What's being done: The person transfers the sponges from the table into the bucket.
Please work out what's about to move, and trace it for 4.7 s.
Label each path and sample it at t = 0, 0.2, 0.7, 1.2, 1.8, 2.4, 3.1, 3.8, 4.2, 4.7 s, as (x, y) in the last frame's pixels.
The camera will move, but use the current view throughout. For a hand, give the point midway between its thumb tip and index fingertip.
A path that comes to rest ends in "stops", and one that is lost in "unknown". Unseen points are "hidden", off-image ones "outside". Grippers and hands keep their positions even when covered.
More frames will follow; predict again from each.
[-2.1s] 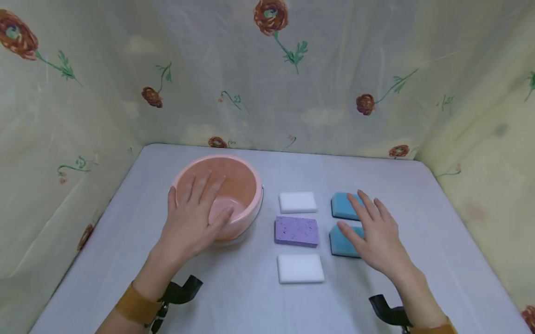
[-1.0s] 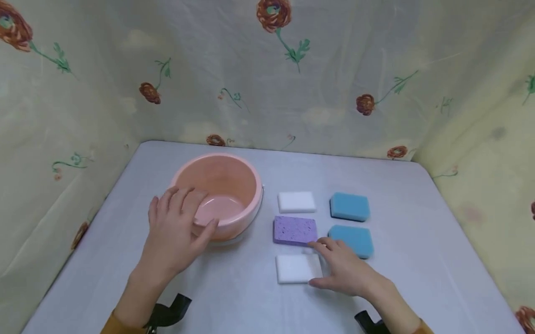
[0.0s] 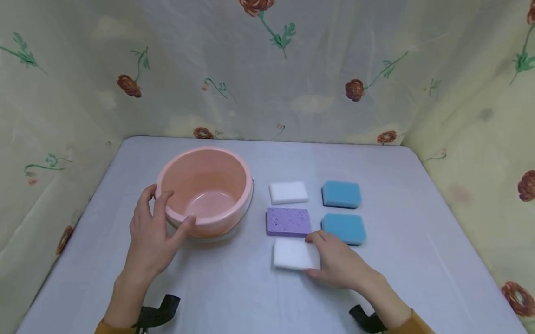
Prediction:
white rectangular sponge: (297, 254) (304, 235) (310, 206) (309, 196) (290, 179) (249, 169) (209, 161) (197, 177) (196, 188) (198, 201)
right hand: (313, 249) (320, 235) (326, 207) (323, 199) (306, 183) (269, 170) (233, 162) (219, 175) (216, 184) (222, 194)

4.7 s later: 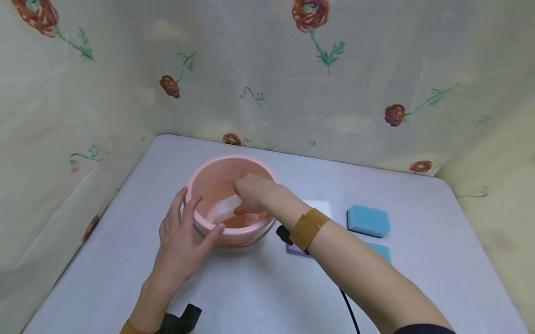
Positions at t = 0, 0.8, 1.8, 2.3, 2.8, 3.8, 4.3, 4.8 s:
white rectangular sponge: (226, 208) (228, 212) (238, 215) stops
right hand: (249, 204) (249, 208) (250, 192) (267, 185) (297, 188) (329, 206) (332, 219) (331, 228)

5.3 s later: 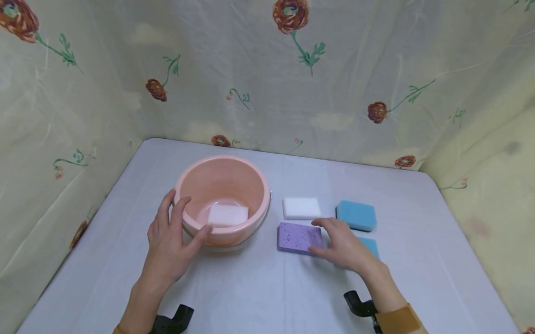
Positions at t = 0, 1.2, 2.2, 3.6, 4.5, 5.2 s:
purple sponge: (300, 238) (300, 238) (301, 238) (312, 206) (294, 181) (250, 173)
right hand: (317, 230) (316, 232) (314, 234) (326, 207) (310, 184) (271, 174)

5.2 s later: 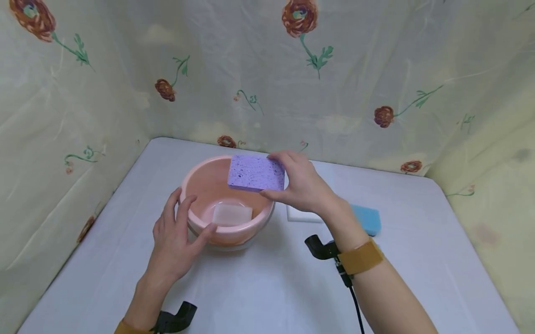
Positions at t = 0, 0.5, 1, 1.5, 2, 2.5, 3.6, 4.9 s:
purple sponge: (256, 173) (240, 179) (232, 183) (222, 191) (224, 200) (224, 203) (237, 212) (239, 212)
right hand: (277, 175) (260, 180) (252, 181) (242, 186) (241, 193) (238, 196) (239, 201) (274, 185)

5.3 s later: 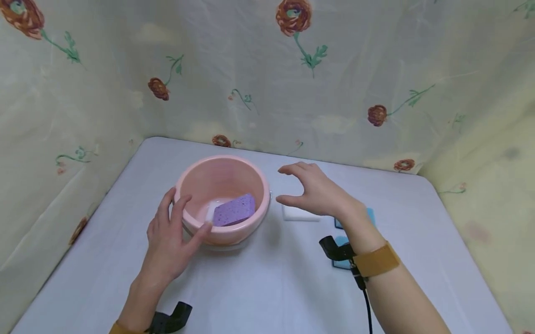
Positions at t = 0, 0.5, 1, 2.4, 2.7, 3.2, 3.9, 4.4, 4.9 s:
right hand: (288, 184) (303, 189) (309, 193) (315, 205) (315, 205) (315, 205) (316, 206) (316, 203) (317, 201)

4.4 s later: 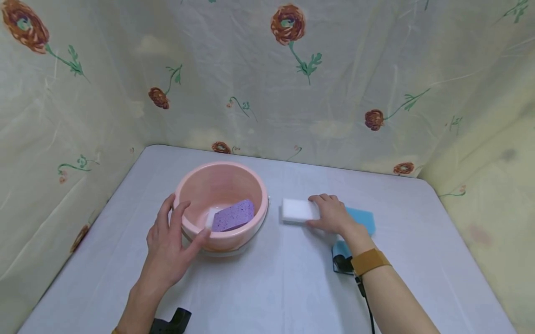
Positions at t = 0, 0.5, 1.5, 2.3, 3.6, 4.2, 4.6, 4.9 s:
white rectangular sponge: (301, 210) (302, 207) (307, 185) (301, 175) (256, 171) (238, 175) (229, 181) (226, 187)
right hand: (315, 207) (316, 205) (322, 187) (318, 178) (277, 172) (258, 174) (251, 179) (246, 185)

